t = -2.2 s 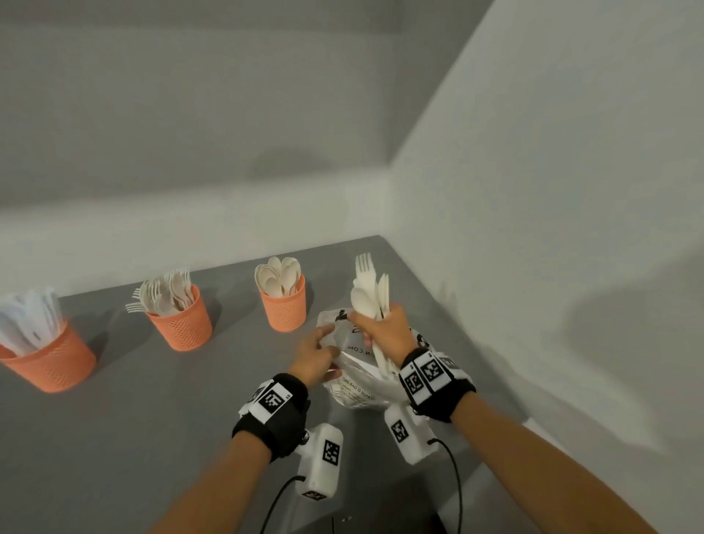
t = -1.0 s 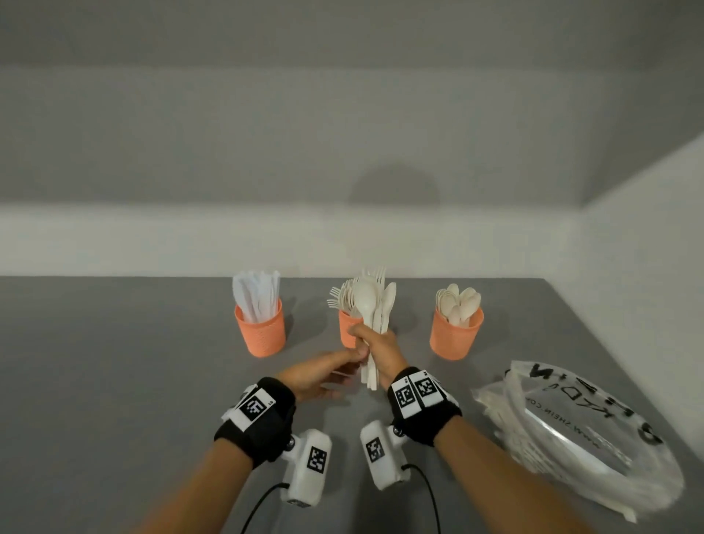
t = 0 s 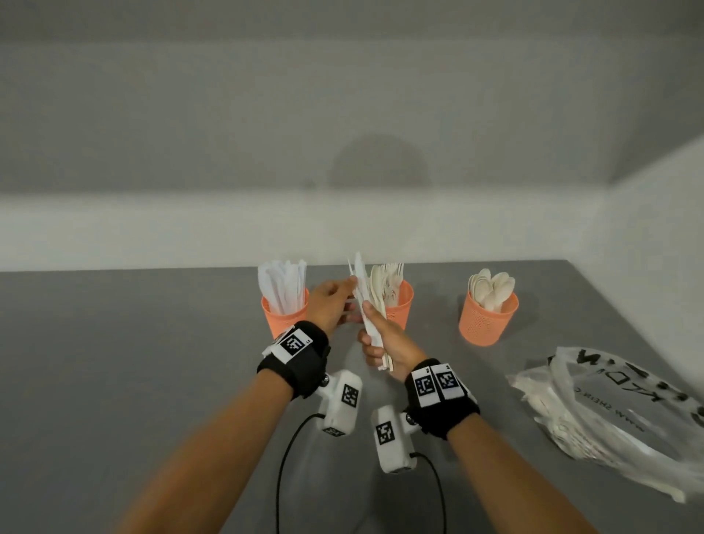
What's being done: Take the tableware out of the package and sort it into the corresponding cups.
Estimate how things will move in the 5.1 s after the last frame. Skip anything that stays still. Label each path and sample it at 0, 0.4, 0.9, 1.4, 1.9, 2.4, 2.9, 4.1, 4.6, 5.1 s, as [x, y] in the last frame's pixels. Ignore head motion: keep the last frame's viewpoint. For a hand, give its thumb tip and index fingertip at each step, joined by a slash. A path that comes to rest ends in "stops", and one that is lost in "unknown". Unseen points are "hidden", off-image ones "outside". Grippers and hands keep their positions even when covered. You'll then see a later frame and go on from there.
bunch of white plastic cutlery: [372, 310] [377, 316] [387, 312] [389, 299] [386, 298] [380, 296] [409, 306] [438, 307] [434, 306] [450, 300]
few white plastic knives: hidden hidden [355, 310] [277, 243] [285, 283] hidden hidden hidden hidden hidden
left hand: [355, 275]/[357, 284] [356, 283]/[359, 297] [356, 294]/[362, 301] [277, 238]/[252, 198] [283, 296]/[287, 273] [345, 266]/[341, 258] [372, 251]/[387, 256] [459, 303]/[444, 292] [446, 299]/[445, 309] [460, 282]/[456, 291]
right hand: [362, 299]/[350, 317] [363, 307]/[358, 315] [370, 309]/[360, 324] [375, 301]/[369, 308] [380, 305]/[378, 313] [375, 300]/[368, 307] [405, 300]/[393, 318] [437, 322]/[446, 314] [432, 323]/[445, 319] [448, 314]/[455, 307]

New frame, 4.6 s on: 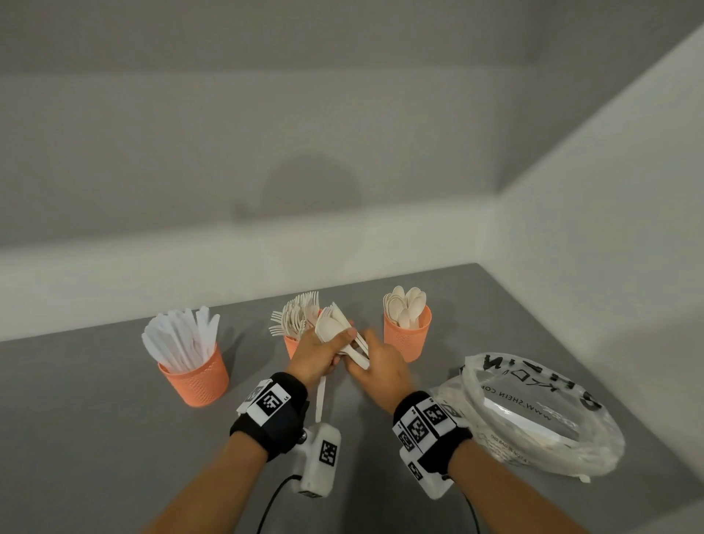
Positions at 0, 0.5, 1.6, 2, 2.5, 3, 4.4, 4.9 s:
clear printed plastic bag: [536, 415] [536, 415] [536, 415] [536, 415] [536, 415] [536, 415] [511, 399] [505, 401]
bunch of white plastic cutlery: [343, 337] [358, 328] [430, 282] [421, 299] hidden hidden hidden hidden
few white plastic forks: hidden hidden [296, 286] [305, 305] hidden hidden hidden hidden
left hand: [353, 328]/[353, 338] [365, 308]/[362, 318] [296, 261]/[306, 284] [310, 294]/[301, 285] [317, 293]/[304, 296] [328, 301]/[294, 276] [460, 412]/[459, 381] [455, 414]/[455, 383]
right hand: [344, 355]/[357, 347] [359, 342]/[367, 333] [413, 273]/[418, 290] [404, 294]/[423, 284] [401, 287]/[404, 276] [384, 287]/[397, 270] [487, 429]/[475, 387] [473, 428]/[471, 408]

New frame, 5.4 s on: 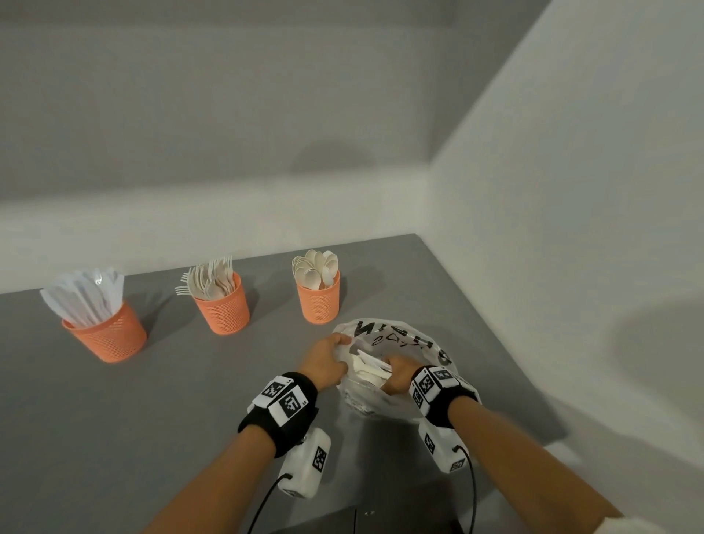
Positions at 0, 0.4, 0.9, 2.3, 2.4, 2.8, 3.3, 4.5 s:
clear printed plastic bag: [394, 361] [389, 363] [387, 364] [376, 369] [377, 369] [380, 368] [388, 374] [435, 373]
bunch of white plastic cutlery: [372, 369] [367, 373] [367, 370] [359, 363] [359, 365] [354, 364] [388, 329] [262, 297]
left hand: [341, 366]/[350, 339] [337, 371]/[347, 343] [333, 368]/[343, 342] [328, 370]/[324, 345] [331, 371]/[328, 345] [330, 366]/[334, 340] [359, 346]/[364, 328] [251, 357]/[264, 341]
right hand: [380, 392]/[385, 370] [378, 397]/[378, 378] [379, 395]/[378, 378] [367, 382]/[358, 359] [368, 382]/[362, 371] [354, 374]/[350, 360] [372, 334]/[377, 331] [236, 286]/[244, 301]

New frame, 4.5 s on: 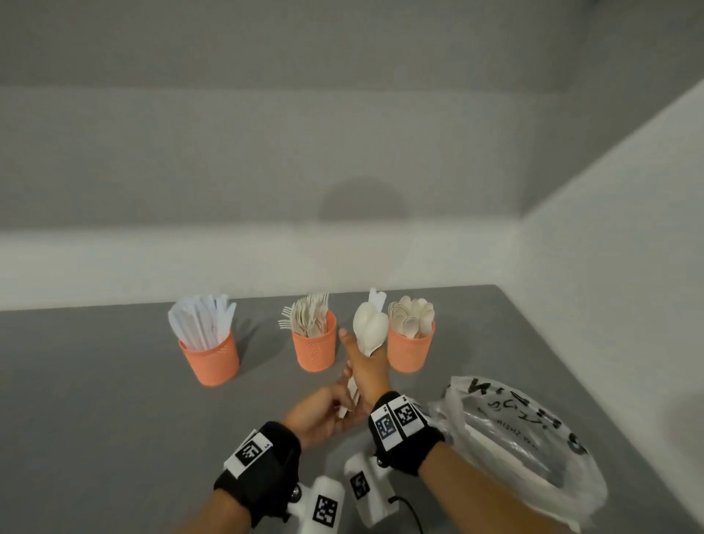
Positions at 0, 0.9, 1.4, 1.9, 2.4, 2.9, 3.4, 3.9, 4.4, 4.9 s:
bunch of white plastic cutlery: [365, 344] [292, 359] [283, 369] [291, 365] [291, 350] [281, 350] [274, 346] [286, 346] [296, 341] [306, 339]
few white plastic knives: hidden hidden [262, 342] [263, 346] [180, 275] [203, 307] hidden hidden hidden hidden
left hand: [352, 403]/[366, 388] [260, 369]/[253, 389] [263, 332]/[270, 346] [266, 330]/[269, 340] [185, 263]/[184, 264] [199, 307]/[198, 282] [223, 298]/[225, 286] [271, 326]/[274, 331] [288, 335]/[292, 339] [309, 314]/[296, 335]
right hand: [341, 329]/[349, 345] [281, 350]/[272, 354] [265, 360]/[257, 360] [271, 360]/[267, 355] [280, 335]/[268, 347] [268, 337]/[261, 332] [262, 335]/[256, 331] [282, 341]/[277, 339] [295, 344]/[305, 342] [299, 349]/[318, 346]

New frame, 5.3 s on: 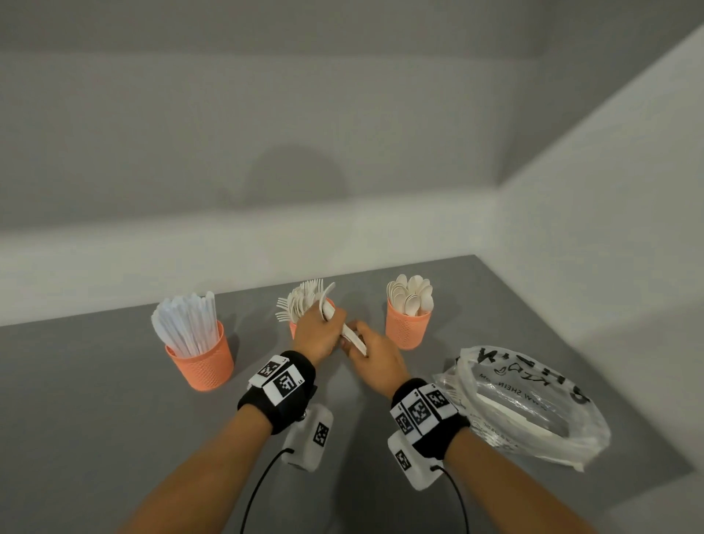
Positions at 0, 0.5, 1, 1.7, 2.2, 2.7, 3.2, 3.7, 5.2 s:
clear printed plastic bag: [530, 405] [530, 405] [530, 405] [530, 405] [530, 405] [530, 405] [497, 398] [513, 410] [537, 420]
bunch of white plastic cutlery: [343, 327] [424, 298] [451, 269] [434, 281] hidden hidden hidden hidden hidden
few white plastic forks: hidden [313, 292] [282, 283] [313, 297] hidden hidden hidden hidden hidden
left hand: [339, 306]/[341, 319] [320, 281]/[335, 296] [279, 261]/[287, 275] [306, 294]/[301, 295] [334, 302]/[314, 288] [341, 305]/[317, 274] [429, 337]/[433, 316] [492, 388]/[481, 376] [472, 406]/[461, 373]
right hand: [342, 340]/[340, 332] [411, 272]/[418, 285] [472, 238]/[453, 252] [434, 273]/[429, 259] [396, 283]/[416, 269] [398, 285]/[420, 266] [506, 341]/[504, 350] [517, 453]/[495, 401] [487, 433]/[477, 406]

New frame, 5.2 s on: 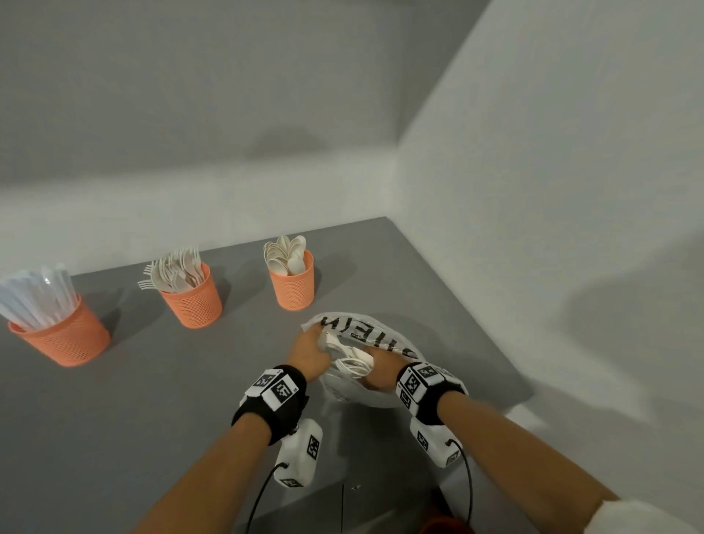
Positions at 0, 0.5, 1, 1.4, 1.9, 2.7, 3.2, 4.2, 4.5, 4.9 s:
clear printed plastic bag: [368, 358] [364, 358] [371, 361] [374, 362] [369, 359] [371, 343] stops
bunch of white plastic cutlery: [352, 360] [350, 361] [356, 359] [356, 358] [369, 330] [365, 270] [254, 276] [172, 292] [153, 302] [163, 295]
left hand: [328, 353]/[327, 325] [318, 355]/[321, 327] [332, 354]/[326, 327] [331, 346]/[338, 331] [319, 340]/[323, 321] [298, 305]/[317, 312] [244, 313]/[259, 316] [156, 303]/[154, 298] [174, 298]/[170, 297] [142, 248]/[147, 258]
right hand: [350, 378]/[350, 356] [356, 377]/[352, 363] [367, 386]/[356, 358] [363, 382]/[354, 360] [355, 344]/[352, 319] [349, 257]/[352, 248] [228, 270]/[240, 258] [164, 313]/[150, 315] [149, 330]/[134, 338] [154, 314]/[149, 317]

